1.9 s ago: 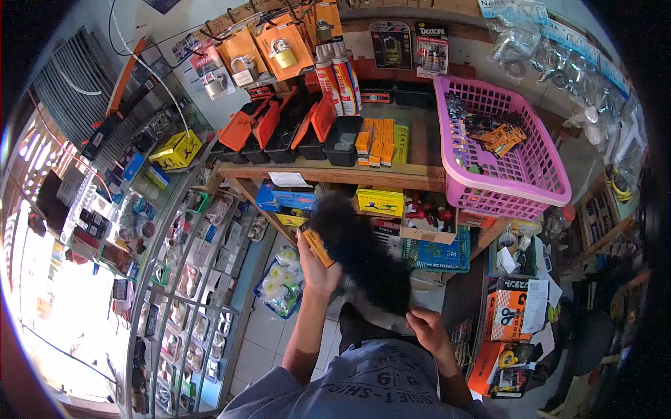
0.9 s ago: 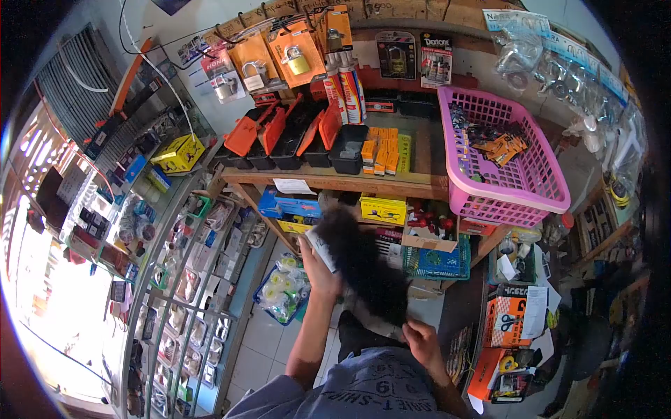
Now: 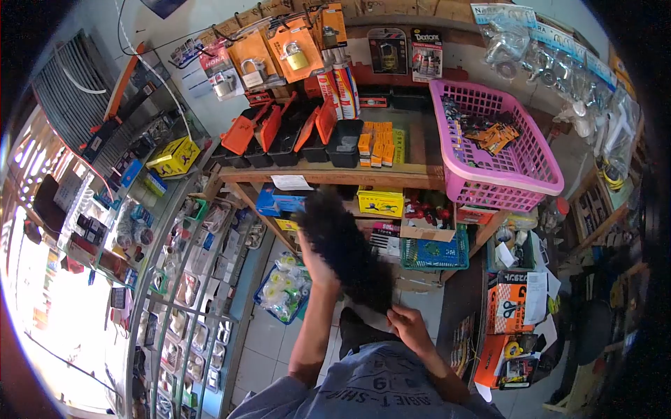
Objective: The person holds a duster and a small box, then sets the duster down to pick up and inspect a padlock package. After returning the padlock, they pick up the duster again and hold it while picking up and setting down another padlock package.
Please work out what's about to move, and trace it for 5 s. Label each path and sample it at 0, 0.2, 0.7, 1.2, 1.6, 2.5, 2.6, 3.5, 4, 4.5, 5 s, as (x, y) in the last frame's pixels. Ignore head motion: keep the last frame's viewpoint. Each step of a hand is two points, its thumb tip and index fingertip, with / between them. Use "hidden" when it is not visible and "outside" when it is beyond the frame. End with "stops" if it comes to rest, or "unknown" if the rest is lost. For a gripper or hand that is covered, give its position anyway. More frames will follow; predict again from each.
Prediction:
black feather duster: (349, 253) (336, 276) (338, 270) (354, 257) (374, 243) (367, 257) (385, 240) (384, 244) (372, 255) (364, 268) (383, 233)
small orange padlock package: (320, 226) (320, 222) (315, 217) (323, 223) (329, 227) (351, 203) (341, 225) (337, 227) (342, 222) (346, 217) (327, 247)
left hand: (304, 231)/(326, 214) (291, 230)/(312, 210) (280, 225)/(309, 204) (310, 215)/(334, 198) (309, 213)/(334, 193) (342, 211)/(359, 193) (327, 205)/(351, 187) (320, 208)/(345, 190) (315, 213)/(339, 194) (318, 216)/(341, 199) (304, 238)/(323, 227)
right hand: (390, 312)/(389, 323) (386, 324)/(387, 334) (393, 318)/(397, 326) (401, 311)/(401, 320) (404, 310)/(402, 318) (406, 313)/(408, 324) (413, 306)/(413, 318) (412, 310)/(412, 321) (410, 314)/(408, 323) (407, 317)/(408, 329) (417, 299)/(416, 311)

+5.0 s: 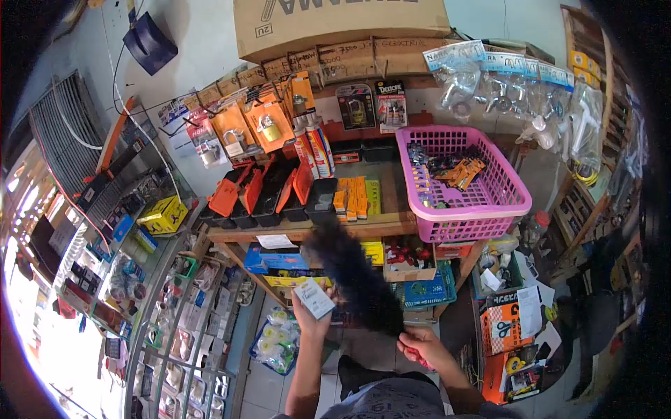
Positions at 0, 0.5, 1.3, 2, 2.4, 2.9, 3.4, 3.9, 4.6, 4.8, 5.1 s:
black feather duster: (359, 281) (382, 193) stops
small orange padlock package: (313, 299) (317, 323) (327, 330) (354, 289) (318, 196) (296, 139) (296, 141) (281, 125) (278, 124) (291, 118) (299, 98)
left hand: (291, 292)/(308, 280) (298, 315)/(318, 309) (316, 320)/(329, 318) (346, 297)/(350, 300) (309, 203)/(311, 207) (286, 139)/(292, 148) (287, 141)/(286, 124) (267, 144)/(260, 125) (264, 149)/(259, 126) stops
right hand: (402, 335)/(403, 346) (390, 248)/(393, 226) (371, 322)/(369, 303) (362, 307)/(368, 311) (331, 213)/(335, 221) (308, 145)/(304, 157) (309, 144)/(309, 161) (293, 128)/(294, 147) (287, 122)/(284, 137) (299, 118)/(301, 134) (307, 96)/(310, 113)

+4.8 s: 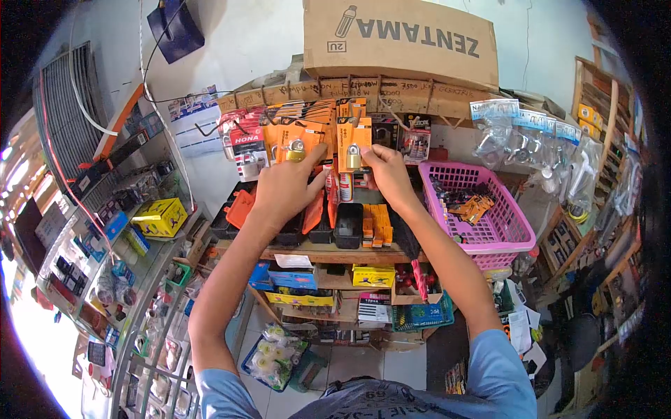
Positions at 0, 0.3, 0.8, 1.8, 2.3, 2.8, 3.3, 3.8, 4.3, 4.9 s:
black feather duster: (404, 235) (404, 235) (404, 235) (404, 235) (404, 235) (404, 235) (404, 235) (404, 235) (404, 217) (289, 324)
small orange padlock package: (354, 146) (353, 123) (353, 120) (353, 120) (353, 120) (353, 120) (353, 120) hidden hidden hidden
orange padlock package: (474, 208) (474, 208) (474, 208) (474, 208) (468, 211) (476, 206) (432, 274) (338, 337) (286, 317) (274, 311)
left hand: (327, 174)/(322, 148) (327, 175)/(322, 149) (333, 185)/(326, 153) (378, 278)/(374, 243) (340, 344)/(340, 329) (330, 350)/(326, 335) (374, 309)/(387, 305) (317, 316)/(355, 326) (257, 307)/(282, 299) (256, 302)/(270, 290)
right hand: (363, 148)/(359, 163) (362, 124)/(360, 140) (365, 134)/(367, 140) (491, 204)/(492, 208) (467, 211)/(471, 218) (482, 200)/(481, 206) (456, 271)/(458, 269) (391, 280)/(400, 255) (403, 259)/(415, 246) (341, 360)/(337, 361)

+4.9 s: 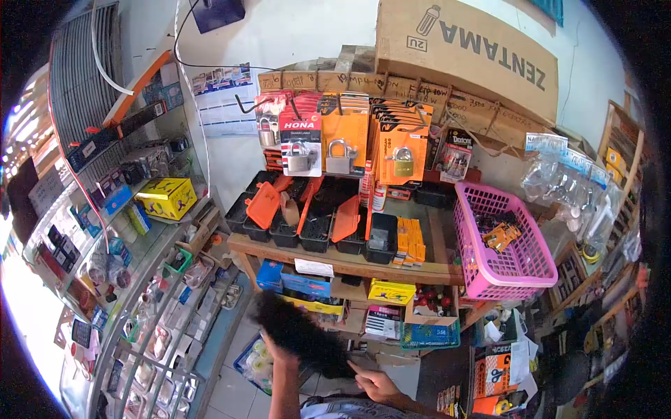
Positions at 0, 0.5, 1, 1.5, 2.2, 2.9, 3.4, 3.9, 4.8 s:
black feather duster: (304, 337) (322, 323) (330, 313) (330, 323) (327, 331) (331, 323) (336, 310) (329, 325) (334, 325)
orange padlock package: (293, 325) (284, 319) (292, 298) (301, 276) (296, 283) (293, 297) (291, 308) (288, 302) (282, 289)
left hand: (272, 312)/(289, 299) (274, 303)/(291, 290) (277, 286)/(301, 274) (280, 284)/(304, 273) (273, 288)/(297, 273) (276, 291)/(301, 277) (272, 290)/(296, 274) (276, 290)/(300, 274) (265, 288)/(297, 275)
right hand: (356, 380)/(351, 380) (378, 371)/(371, 367) (385, 365)/(376, 351) (395, 364)/(387, 349) (395, 364)/(387, 351) (394, 365)/(386, 353) (392, 366)/(384, 353) (393, 370)/(384, 356) (389, 369)/(382, 362)

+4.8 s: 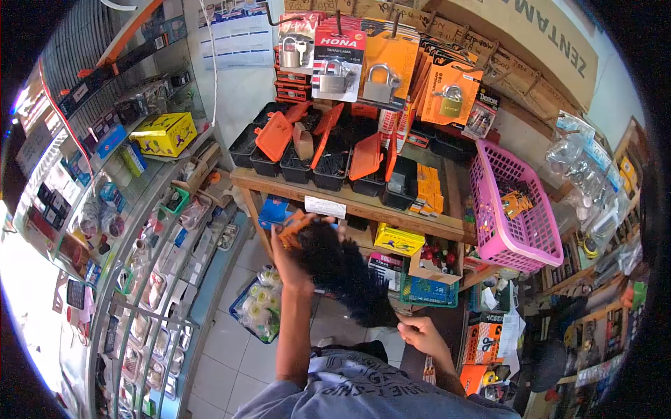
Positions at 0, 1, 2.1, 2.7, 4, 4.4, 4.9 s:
black feather duster: (344, 272) (340, 269) (326, 277) (335, 273) (337, 282) (338, 287) (332, 277)
orange padlock package: (295, 229) hidden hidden hidden (279, 241) (281, 245) hidden
left hand: (277, 228)/(314, 214) (289, 237)/(318, 222) (289, 240)/(314, 226) (279, 242)/(308, 221) (256, 243)/(295, 217) (258, 244)/(296, 223) (263, 242)/(300, 223)
right hand: (398, 325)/(391, 316) (394, 324)/(388, 311) (384, 333)/(377, 320) (396, 329)/(389, 316) (396, 327)/(389, 318) (392, 330)/(384, 323) (391, 329)/(384, 317)

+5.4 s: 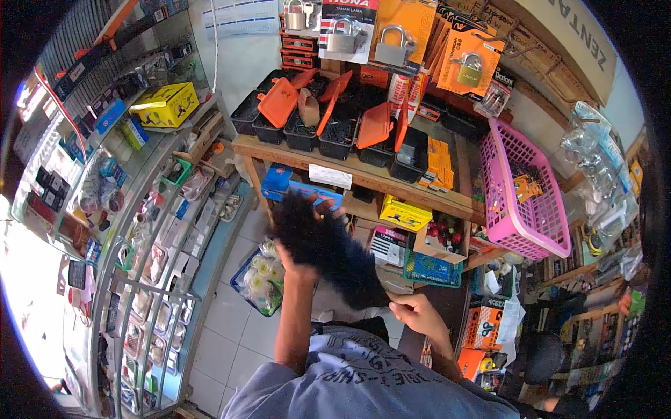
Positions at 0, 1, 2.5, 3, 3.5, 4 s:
black feather duster: (330, 251) (333, 250) (327, 259) (332, 249) (346, 251) (348, 256)
left hand: (274, 213)/(307, 192) (268, 217)/(308, 195) (280, 224)/(312, 201) (280, 227)/(319, 205) (262, 223)/(303, 201) (251, 222)/(286, 198)
right hand: (391, 305)/(385, 291) (391, 303)/(386, 291) (390, 302)/(387, 294) (389, 303)/(384, 298) (397, 308)/(392, 302) (402, 311)/(397, 302)

